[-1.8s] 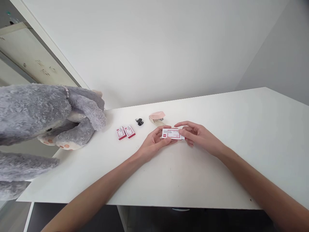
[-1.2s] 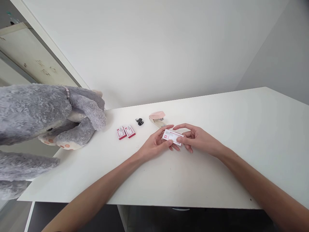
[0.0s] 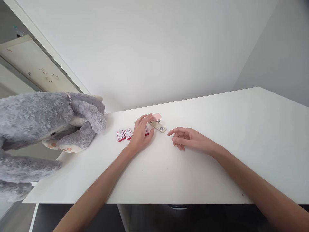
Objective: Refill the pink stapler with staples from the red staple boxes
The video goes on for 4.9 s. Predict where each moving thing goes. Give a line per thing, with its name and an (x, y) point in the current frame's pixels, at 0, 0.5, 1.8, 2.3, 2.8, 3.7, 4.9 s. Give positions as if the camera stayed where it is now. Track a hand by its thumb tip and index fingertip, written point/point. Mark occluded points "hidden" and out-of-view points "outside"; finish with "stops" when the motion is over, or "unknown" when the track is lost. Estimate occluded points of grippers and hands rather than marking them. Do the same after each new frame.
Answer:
left hand: (152, 129)/(155, 117) (153, 130)/(152, 115) (156, 141)/(164, 138) (160, 144)/(168, 143) (160, 144)/(167, 143) (158, 138)/(162, 129) (158, 138)/(163, 130)

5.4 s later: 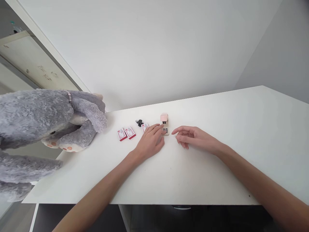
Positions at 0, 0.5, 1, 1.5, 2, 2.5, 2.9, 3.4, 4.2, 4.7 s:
pink stapler: (164, 124) (172, 128) (179, 132) (178, 134) (178, 137) (179, 137) (178, 136) (178, 136) (184, 135) (183, 133)
left hand: (162, 138)/(166, 134) (166, 142)/(171, 133) (167, 144)/(171, 146) (169, 137)/(165, 137) (169, 139)/(166, 141) (171, 141)/(167, 143) (172, 142)/(168, 144) (174, 146)/(171, 146) (173, 144)/(173, 143) (168, 138)/(167, 138)
right hand: (176, 137)/(172, 136) (185, 120)/(185, 125) (176, 133)/(176, 126) (175, 134)/(175, 130) (174, 138)/(173, 135) (174, 137)/(173, 134) (174, 138)/(173, 134) (175, 135)/(172, 133) (192, 115)/(188, 120) (202, 114)/(201, 113)

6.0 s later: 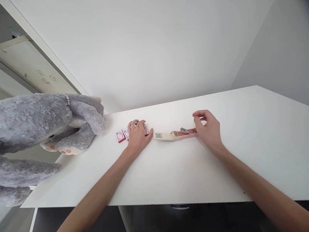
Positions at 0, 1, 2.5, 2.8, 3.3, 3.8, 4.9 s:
red and white staple box: (145, 130) (154, 138) (172, 139) (171, 141) (170, 141) (171, 144) (161, 131)
pink stapler: (177, 135) (169, 135) stops
left hand: (152, 129)/(147, 122) (150, 135)/(152, 130) (161, 139)/(161, 141) (166, 141)/(170, 145) (166, 140)/(175, 141) (167, 143)/(177, 141) (160, 134)/(165, 128)
right hand: (197, 119)/(194, 117) (182, 132)/(180, 133) (174, 131)/(174, 132) (172, 133)/(172, 133) (171, 135)/(168, 135) (174, 134)/(171, 139) (171, 140)/(174, 147)

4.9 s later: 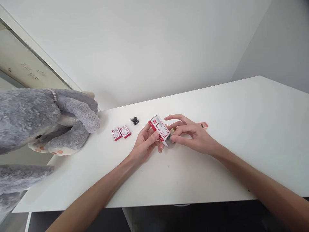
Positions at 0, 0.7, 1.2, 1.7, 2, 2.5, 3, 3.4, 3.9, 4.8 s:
red and white staple box: (160, 129) (162, 128) (151, 124) (152, 125) (155, 126) (142, 118) (142, 125) (141, 126) (143, 127) (138, 128)
strip of staples: hidden (170, 134) (172, 131) (171, 136) (171, 136) (173, 133) (174, 135) (184, 122) (192, 109) (171, 133)
left hand: (158, 132)/(164, 125) (165, 135)/(157, 131) (151, 125)/(150, 123) (152, 125)/(146, 121) (159, 128)/(151, 123) (143, 118)/(140, 116) (147, 125)/(141, 119) (144, 126)/(143, 122) (146, 123)/(149, 122) (163, 137)/(164, 132)
right hand: (171, 139)/(174, 145) (170, 135)/(170, 140) (172, 134)/(174, 138) (172, 138)/(175, 142) (172, 138)/(173, 141) (174, 134)/(176, 139) (174, 137)/(179, 142) (184, 125)/(187, 128) (192, 110)/(188, 110) (173, 132)/(171, 132)

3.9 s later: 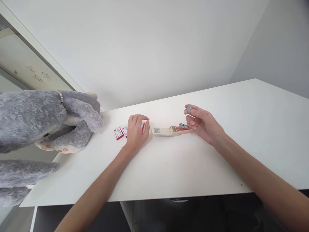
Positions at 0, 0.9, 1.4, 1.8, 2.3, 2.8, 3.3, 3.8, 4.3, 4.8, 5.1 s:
pink stapler: (174, 131) (174, 131) (174, 131) (174, 131) (174, 131) (174, 131) (174, 131) (172, 130) (166, 119) stops
strip of staples: (189, 110) (170, 131) (168, 136) (165, 132) (166, 131) (168, 126) (170, 125) (171, 124) (178, 115) (174, 120) (174, 120)
left hand: (147, 122)/(149, 121) (162, 135)/(163, 130) (167, 136)/(165, 136) (163, 131)/(161, 135) (160, 128)/(160, 133) (159, 128)/(156, 124) (162, 127)/(159, 127) (161, 125)/(162, 129) (146, 118)/(149, 121) stops
right hand: (189, 110)/(186, 110) (171, 130)/(169, 130) (170, 136)/(167, 135) (169, 135)/(169, 130) (169, 132)/(168, 132) (172, 127)/(171, 129) (173, 126)/(172, 128) (174, 126)/(173, 126) (181, 116)/(179, 114) (178, 120)/(175, 121) (178, 120)/(175, 121)

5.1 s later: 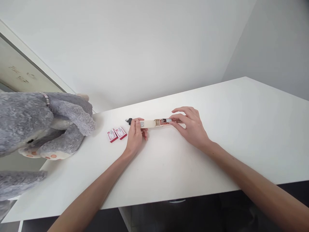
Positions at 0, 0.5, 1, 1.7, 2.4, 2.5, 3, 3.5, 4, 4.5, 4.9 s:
pink stapler: (161, 122) (161, 123) (161, 124) (161, 119) (164, 122) (165, 123) (168, 124) (165, 126) (165, 128) (167, 126) (174, 121)
strip of staples: (169, 121) (169, 121) (167, 122) (163, 115) (162, 120) (163, 121) hidden hidden hidden hidden hidden
left hand: (140, 120)/(144, 122) (140, 120)/(144, 122) (141, 120)/(145, 122) (138, 120)/(142, 122) (144, 121)/(147, 124) (146, 121)/(149, 125) (154, 127)/(157, 126) (160, 132)/(160, 128) (161, 135)/(161, 129) (159, 132)/(157, 124) (148, 128)/(143, 118)
right hand: (173, 121)/(170, 121) (172, 122)/(170, 122) (171, 123)/(169, 124) (173, 118)/(178, 103) (173, 117)/(173, 113) (172, 118)/(172, 113) (170, 121)/(170, 113) (168, 126)/(167, 119) (166, 131)/(166, 123) (167, 127)/(166, 121) (172, 121)/(172, 116)

